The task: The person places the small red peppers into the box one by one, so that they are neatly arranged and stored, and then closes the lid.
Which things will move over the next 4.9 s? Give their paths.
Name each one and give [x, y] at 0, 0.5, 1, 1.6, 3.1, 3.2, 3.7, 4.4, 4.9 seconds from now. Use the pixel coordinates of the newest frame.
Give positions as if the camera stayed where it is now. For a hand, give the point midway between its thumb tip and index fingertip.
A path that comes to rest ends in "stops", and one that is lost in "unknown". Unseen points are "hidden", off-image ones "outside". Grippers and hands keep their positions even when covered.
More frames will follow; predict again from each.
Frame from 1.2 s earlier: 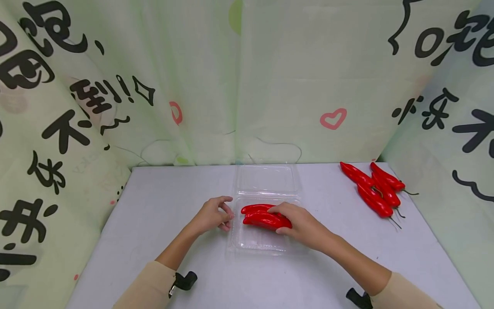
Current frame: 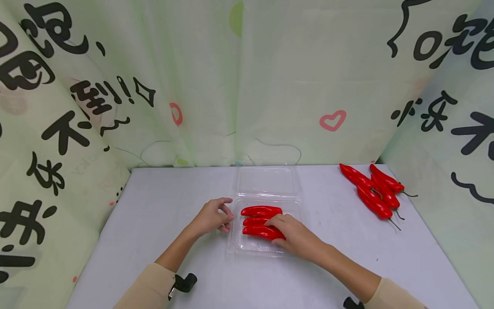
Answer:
right hand: [274, 234] [274, 234] [274, 235] [275, 235] [275, 237] [275, 236] [288, 222] [330, 200] [358, 196]

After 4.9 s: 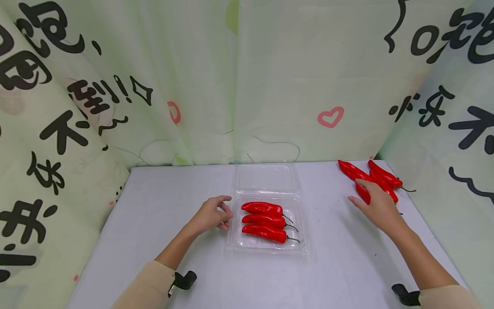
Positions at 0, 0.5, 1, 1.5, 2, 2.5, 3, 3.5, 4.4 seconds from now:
red pepper: [364, 194] [364, 194] [369, 197] [369, 196] [368, 197] [366, 197] [367, 196] [360, 193] [331, 194]
right hand: [356, 192] [371, 192] [375, 194] [376, 197] [374, 199] [373, 199] [373, 198] [366, 197] [338, 198]

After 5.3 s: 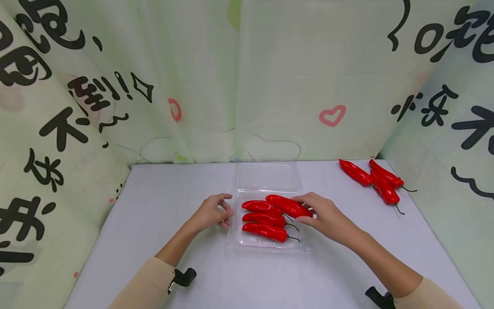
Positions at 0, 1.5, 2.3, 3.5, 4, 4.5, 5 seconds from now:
red pepper: [288, 206] [261, 236] [260, 240] stops
right hand: [300, 210] [270, 235] [271, 239] [277, 240] [277, 239] [279, 238] [284, 236]

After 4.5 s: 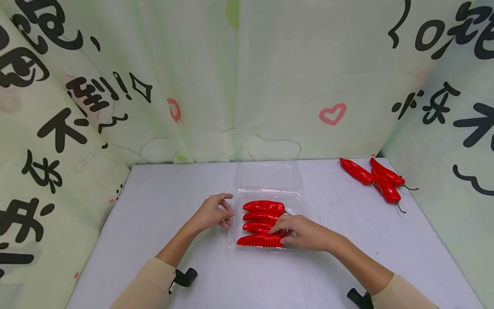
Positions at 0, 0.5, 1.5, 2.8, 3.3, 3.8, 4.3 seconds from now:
right hand: [280, 238] [285, 235] [319, 205] [363, 168] [365, 172] [364, 174] [362, 177]

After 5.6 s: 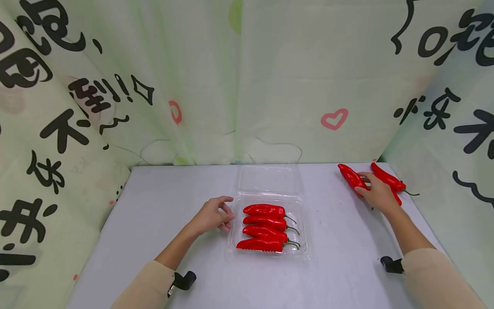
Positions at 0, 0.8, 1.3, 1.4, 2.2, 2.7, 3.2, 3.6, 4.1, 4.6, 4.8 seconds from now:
red pepper: [353, 179] [341, 178] [323, 183] [320, 184] [293, 192] [282, 195] [272, 200] [267, 203] [265, 204] [263, 205] [261, 207]
right hand: [361, 182] [349, 183] [333, 186] [329, 187] [305, 194] [293, 196] [284, 200] [281, 204] [278, 206] stops

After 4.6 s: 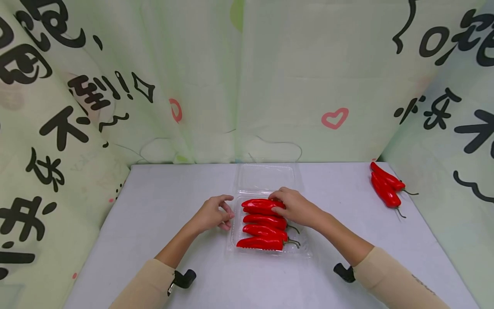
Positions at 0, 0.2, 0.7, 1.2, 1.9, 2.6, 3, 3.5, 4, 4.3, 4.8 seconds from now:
right hand: [277, 205] [276, 207] [275, 208] [275, 207] [282, 205] [315, 187] [339, 182] [371, 177] [391, 185] [394, 190] [395, 194]

